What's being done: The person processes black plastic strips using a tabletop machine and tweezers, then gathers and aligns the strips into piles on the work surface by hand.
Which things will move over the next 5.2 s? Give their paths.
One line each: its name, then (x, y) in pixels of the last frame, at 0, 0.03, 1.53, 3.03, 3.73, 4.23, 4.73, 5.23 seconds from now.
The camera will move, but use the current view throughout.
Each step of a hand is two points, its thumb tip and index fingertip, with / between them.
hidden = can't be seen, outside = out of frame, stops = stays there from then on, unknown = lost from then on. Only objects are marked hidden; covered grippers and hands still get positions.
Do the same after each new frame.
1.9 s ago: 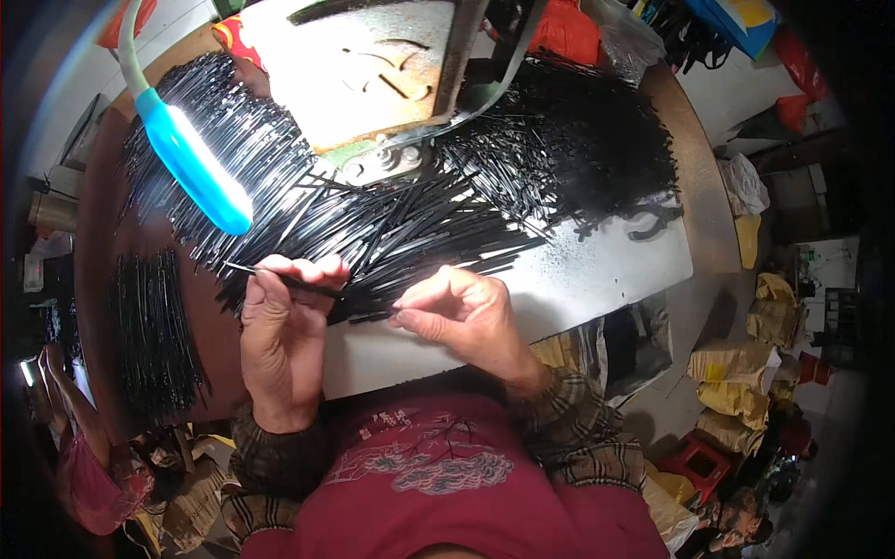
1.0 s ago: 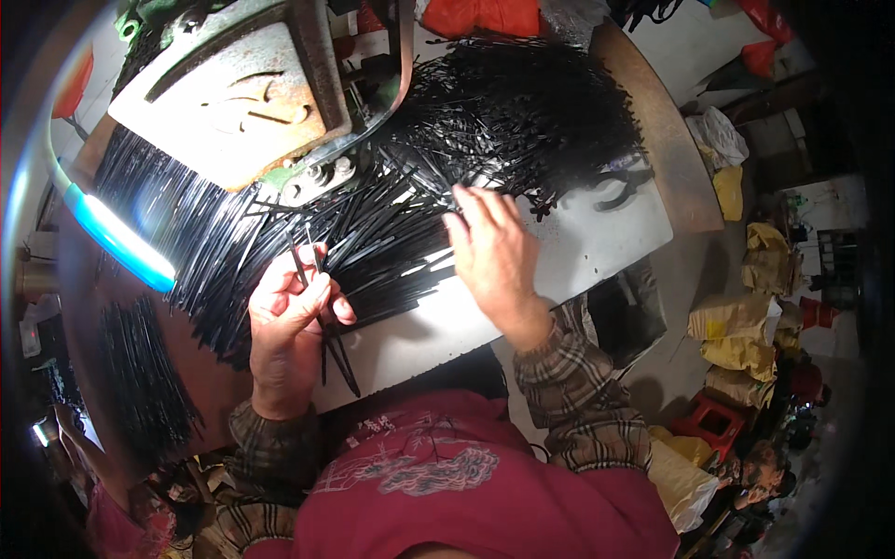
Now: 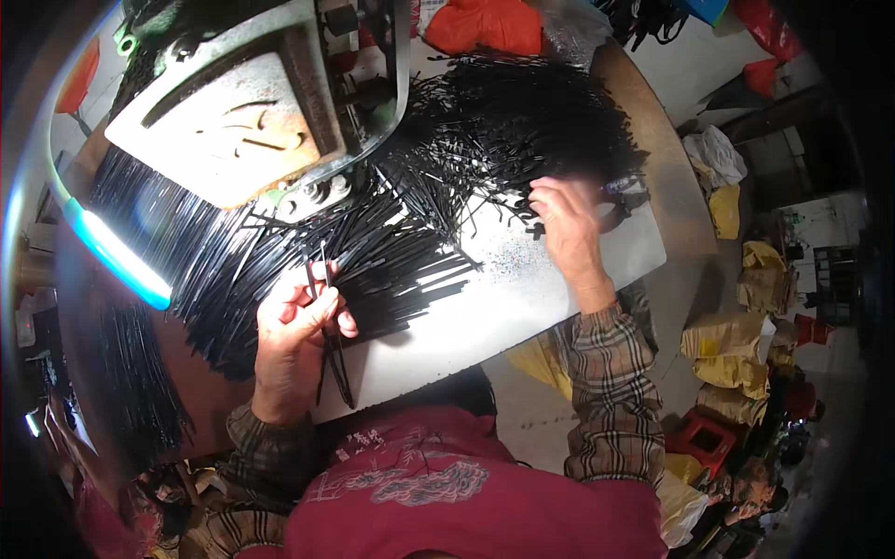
pair of black plastic strips: (329, 328) (329, 328) (327, 326) (332, 330) (310, 308) (301, 303) (303, 306) (311, 299)
thin black plastic strip: hidden hidden hidden hidden (386, 304) (368, 295) (359, 302) (357, 308)
left hand: (330, 292)/(334, 267) (329, 292)/(333, 267) (333, 296)/(336, 270) (333, 294)/(335, 261) (321, 265)/(312, 230) (312, 263)/(310, 224) (313, 261)/(315, 226) (319, 256)/(322, 227)
right hand: (529, 209)/(530, 199) (537, 201)/(539, 191) (503, 121)/(506, 114) (595, 197)/(596, 200) (348, 250)/(348, 245) (331, 229)/(328, 220) (328, 235)/(325, 233) (328, 228)/(327, 229)

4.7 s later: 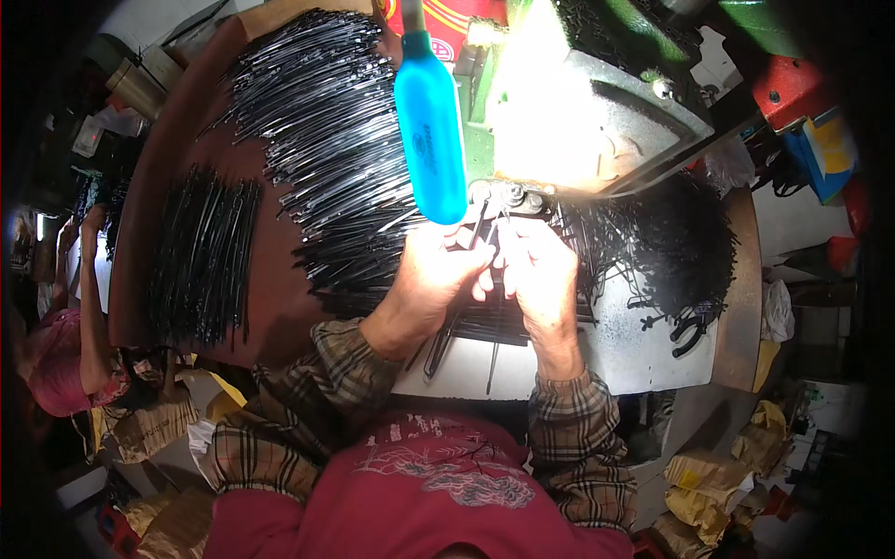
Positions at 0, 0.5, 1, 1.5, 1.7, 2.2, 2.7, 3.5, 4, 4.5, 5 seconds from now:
pair of black plastic strips: (461, 284) (469, 282) (478, 269) (482, 271) (481, 272) (477, 276) (473, 275) (460, 272) (451, 270) (471, 264) (478, 261)
thin black plastic strip: (501, 305) (499, 309) (505, 295) (509, 298) (507, 299) (515, 302) (515, 305) (494, 296) (500, 303) (484, 288) (486, 282)
left hand: (499, 253)/(504, 223) (503, 251)/(510, 228) (512, 228)/(514, 201) (517, 227)/(521, 204) (517, 226)/(520, 199) (500, 269)/(506, 240) (481, 299)/(486, 273) (464, 294)/(473, 274) (457, 294)/(464, 274) (482, 288)/(491, 267) (488, 281)/(496, 258)
right hand: (505, 236)/(499, 232) (511, 231)/(505, 230) (519, 212)/(511, 211) (530, 210)/(520, 205) (532, 210)/(519, 206) (536, 208)/(525, 213) (532, 205)/(522, 212) (522, 224)/(509, 216) (523, 228)/(508, 219) (514, 219)/(501, 215) (525, 213)/(515, 200)

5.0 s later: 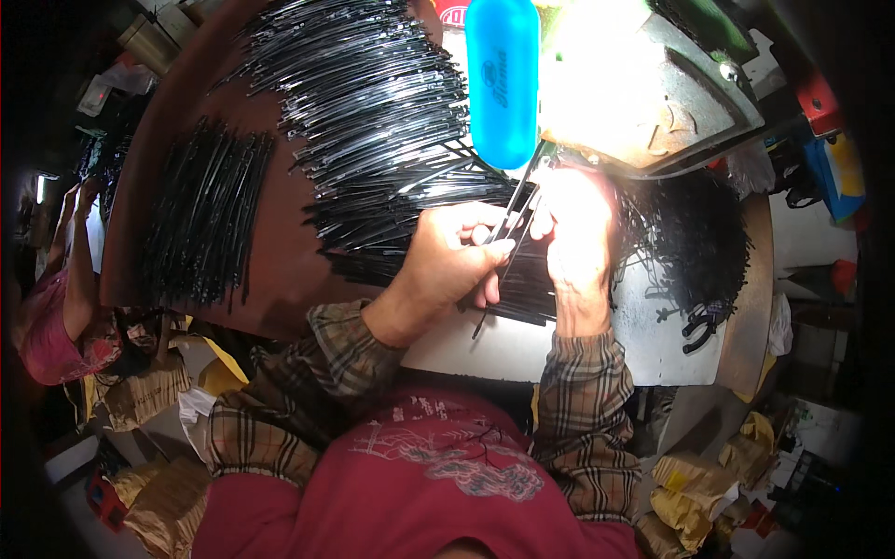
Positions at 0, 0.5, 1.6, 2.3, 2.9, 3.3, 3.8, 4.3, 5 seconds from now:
large pile of black plastic strips: (375, 115) (375, 115) (375, 115) (375, 115) (375, 115) (360, 98) (373, 103) (376, 108) (385, 107)
left hand: (515, 253)/(523, 230) (515, 253)/(525, 233) (526, 251)/(533, 238) (238, 218)/(216, 178) (228, 82)/(219, 64) (244, 87)/(255, 67) (238, 52)/(234, 60) (285, 28)/(277, 36) (312, 38)/(285, 63)
right hand: (558, 186)/(547, 172) (557, 182)/(544, 182) (563, 199)/(545, 189) (523, 203)/(514, 198) (458, 206)/(454, 204) (367, 59)/(411, 25) (412, 9)/(456, 14) (405, 14)/(437, 19) (431, 14)/(456, 26)

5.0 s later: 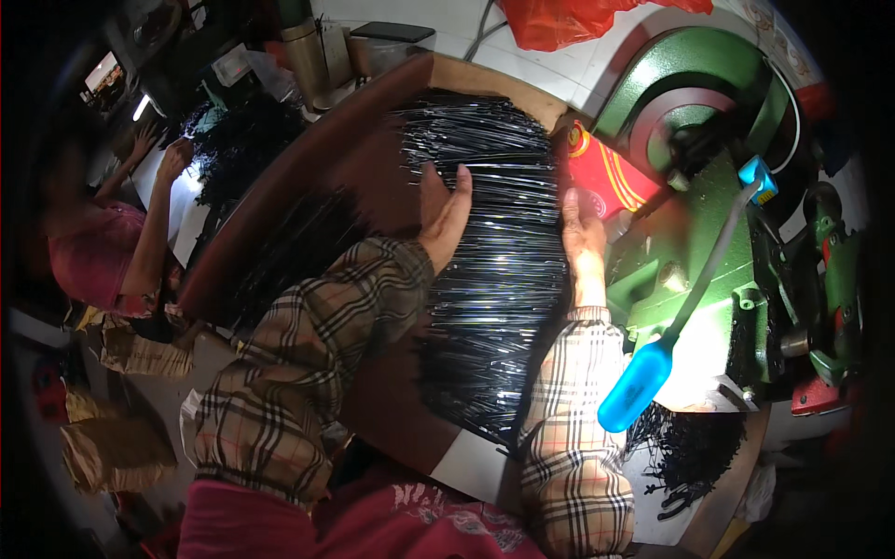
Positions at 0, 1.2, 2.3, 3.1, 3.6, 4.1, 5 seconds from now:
left hand: (469, 168)/(429, 167) (471, 275)/(435, 249) (474, 233)/(451, 219) (445, 208)/(422, 195) (442, 146)/(429, 162) (469, 177)/(455, 168) (463, 316)/(436, 270)
right hand: (569, 191)/(578, 200) (569, 214)/(587, 217) (574, 213)/(585, 216) (571, 215)/(579, 216) (567, 219)/(583, 218) (559, 218)/(583, 210) (511, 309)/(546, 276)

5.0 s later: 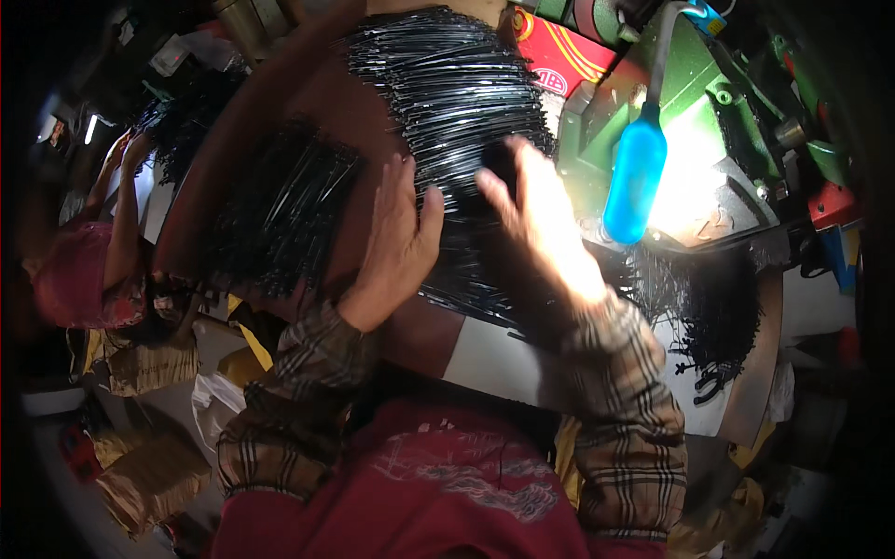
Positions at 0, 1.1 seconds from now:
large pile of black plastic strips: (454, 147) (483, 141)
left hand: (437, 192)/(402, 162) (495, 306)/(480, 224)
right hand: (488, 180)/(517, 144) (516, 352)/(556, 279)

